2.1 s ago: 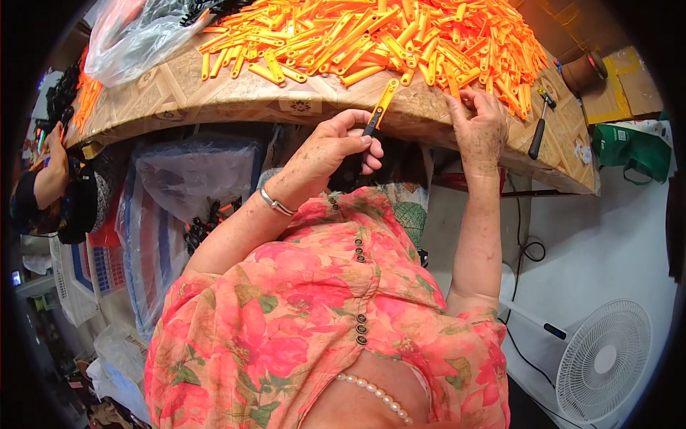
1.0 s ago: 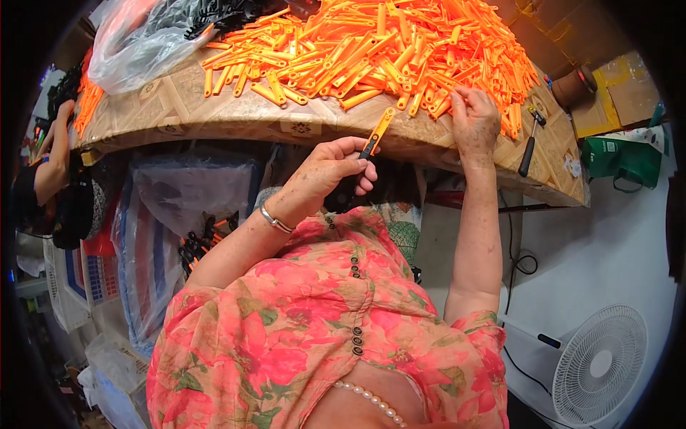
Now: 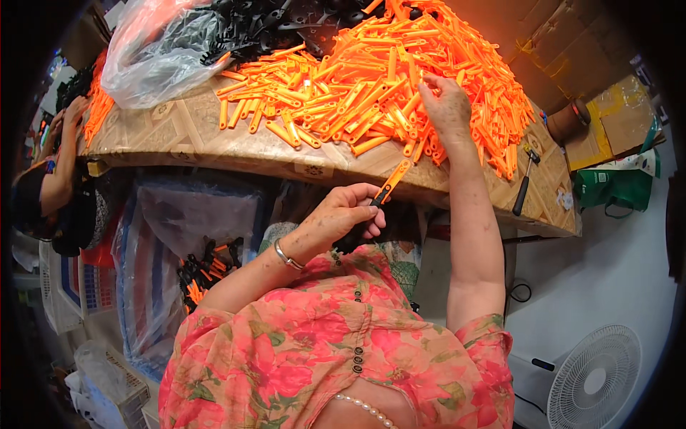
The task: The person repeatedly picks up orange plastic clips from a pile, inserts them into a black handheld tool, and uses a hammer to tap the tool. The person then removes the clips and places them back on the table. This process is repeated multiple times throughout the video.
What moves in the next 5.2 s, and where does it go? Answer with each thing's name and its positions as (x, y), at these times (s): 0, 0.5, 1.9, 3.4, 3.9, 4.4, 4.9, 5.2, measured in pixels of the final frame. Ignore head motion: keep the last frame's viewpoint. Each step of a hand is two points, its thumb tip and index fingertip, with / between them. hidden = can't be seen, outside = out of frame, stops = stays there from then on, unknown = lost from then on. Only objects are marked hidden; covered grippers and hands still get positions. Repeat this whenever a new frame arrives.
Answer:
black pasta server with orange handle: (377, 202) (361, 198) (378, 226) (375, 233) (378, 233) (381, 235) (379, 235) (368, 207)
orange plastic handle cover: hidden (441, 105) (401, 225) (395, 232) (391, 233) (395, 237) (391, 236) (380, 207)
left hand: (377, 209)/(387, 200) (364, 204)/(375, 194) (378, 232)/(390, 231) (374, 240)/(384, 239) (382, 236)/(381, 230) (378, 238)/(380, 232) (374, 236)/(371, 230) (369, 213)/(371, 199)
right hand: (420, 85)/(427, 79) (438, 101)/(437, 95) (407, 231)/(407, 217) (402, 236)/(400, 222) (396, 238)/(396, 226) (390, 244)/(394, 237) (392, 242)/(396, 236) (393, 210)/(390, 201)

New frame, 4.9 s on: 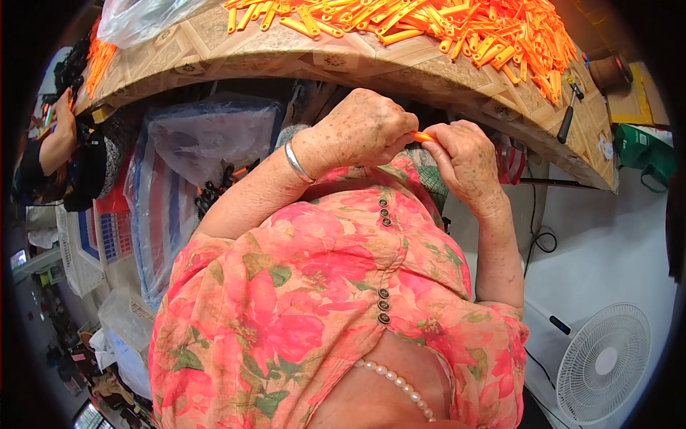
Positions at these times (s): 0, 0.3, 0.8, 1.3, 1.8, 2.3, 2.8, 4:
black pasta server with orange handle: (412, 135) (399, 102) (386, 90) (397, 78) stops
orange plastic handle cover: (426, 137) (413, 102) (404, 68) (416, 53) (420, 51) (411, 55) stops
small black-handled hammer: (568, 113) (568, 113) (568, 113) (568, 113) (582, 117) (450, 91) (464, 79) (443, 78)
left hand: (406, 136)/(402, 130) (400, 109)/(402, 94) (392, 87)/(412, 84) (400, 85)/(409, 80) (404, 83)/(412, 78) stops
right hand: (426, 144)/(431, 138) (429, 108)/(425, 96) (419, 79)/(412, 54) (513, 69)/(515, 45) (572, 115)/(579, 112) (461, 130)/(462, 91) (464, 117)/(465, 76) (454, 122)/(451, 79)

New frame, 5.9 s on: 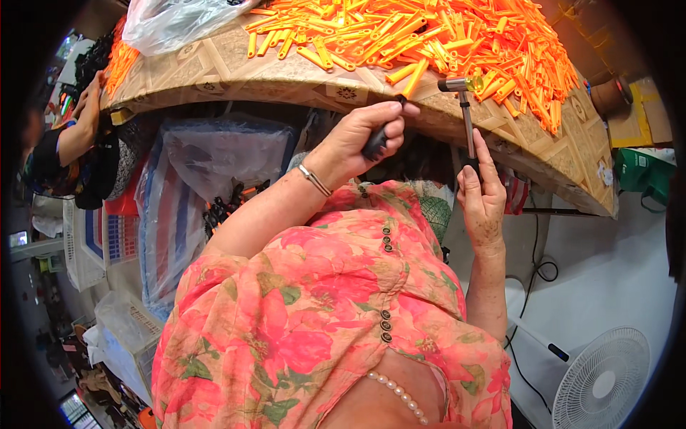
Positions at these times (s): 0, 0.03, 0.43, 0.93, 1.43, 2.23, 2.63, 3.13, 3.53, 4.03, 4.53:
black pasta server with orange handle: (394, 109) (397, 111) (401, 104) (392, 114) (317, 109) hidden hidden hidden hidden hidden hidden
orange plastic handle cover: (415, 79) (415, 85) (412, 86) (419, 83) (326, 72) hidden hidden hidden hidden hidden hidden
small black-handled hammer: (469, 137) (469, 137) (446, 118) (581, 142) (574, 141) (566, 139) stops
orange plastic handle half: (401, 74) (401, 74) (401, 74) (401, 74) (401, 74) (401, 74) (421, 84) (423, 83) (426, 86) (428, 92) (471, 93)
left hand: (399, 104)/(417, 112) (403, 108)/(417, 114) (409, 110)/(415, 112) (393, 116)/(416, 111) (314, 108)/(332, 95) (287, 119)/(287, 102) (366, 49)/(365, 31) outside outside outside (319, 22)/(346, 17)
right hand: (465, 170)/(471, 136) (464, 170)/(471, 136) (451, 160)/(451, 122) (561, 153)/(578, 141) (561, 143)/(578, 136) (434, 92)/(435, 75) (421, 92)/(425, 76) (427, 93)/(433, 80) (432, 96)/(436, 86) (424, 109)/(429, 84) (463, 93)/(461, 87)

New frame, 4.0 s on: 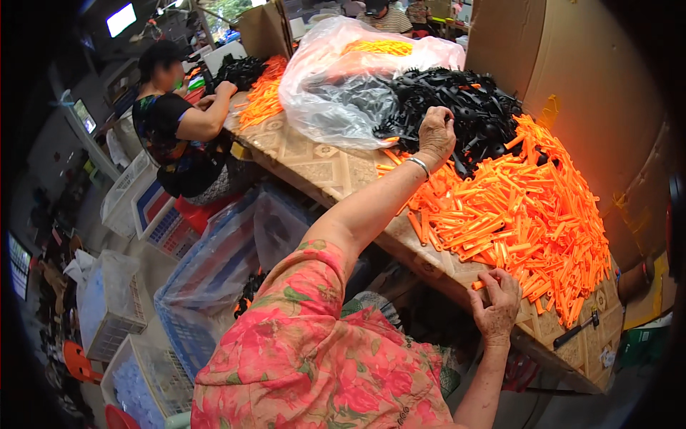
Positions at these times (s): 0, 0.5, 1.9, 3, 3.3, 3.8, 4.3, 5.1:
black pasta server head: hidden (465, 225) (451, 311) (455, 290) (451, 287) stops
orange plastic handle half: (481, 284) (511, 290) (495, 313) (491, 326) (487, 320) (474, 332) (470, 332) (467, 340)
left hand: (450, 121)/(450, 115) (435, 211)/(452, 210) (461, 314)/(469, 318) (467, 300)/(475, 298) (461, 297)/(468, 299) (461, 304)/(469, 304) (460, 309)/(468, 305) (457, 329)/(465, 316)
right hand: (473, 293)/(485, 275) (506, 288)/(507, 282) (487, 315)/(491, 304) (486, 315)/(481, 314) (489, 324)/(487, 320) (472, 323)/(479, 320) (466, 322)/(473, 320) (460, 329)/(464, 331)

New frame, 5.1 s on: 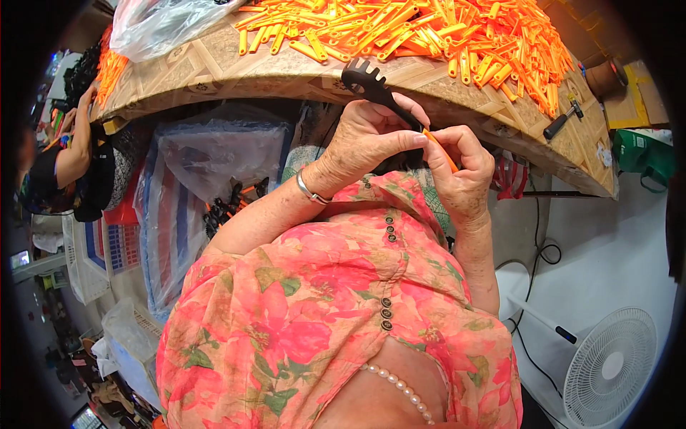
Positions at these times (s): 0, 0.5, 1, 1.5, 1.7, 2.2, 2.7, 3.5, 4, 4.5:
black pasta server head: (381, 93) (377, 101) (379, 174) (390, 133) (385, 128) (385, 126) (387, 127) stops
orange plastic handle half: (441, 151) (430, 141) (434, 156) (421, 95) (412, 86) (409, 80) (410, 81) (409, 83) (413, 87) (413, 88)
orange plastic handle half: hidden hidden hidden hidden (465, 69) (480, 72) (477, 87) (522, 52) hidden hidden
left hand: (420, 142)/(423, 122) (418, 151)/(425, 129) (405, 151)/(432, 172) (402, 123)/(415, 114) (394, 115)/(406, 105) (395, 110)/(406, 100) (398, 110)/(409, 102) (394, 114)/(407, 105) (397, 117)/(409, 109) (399, 118)/(411, 110)
right hand: (425, 141)/(432, 142) (425, 145)/(434, 146) (438, 161)/(440, 147) (444, 95)/(449, 72) (452, 75)/(466, 60) (480, 81)/(482, 69) (491, 93)/(479, 84) (511, 54)/(523, 45) (491, 55)/(513, 46) (488, 38)/(508, 37)

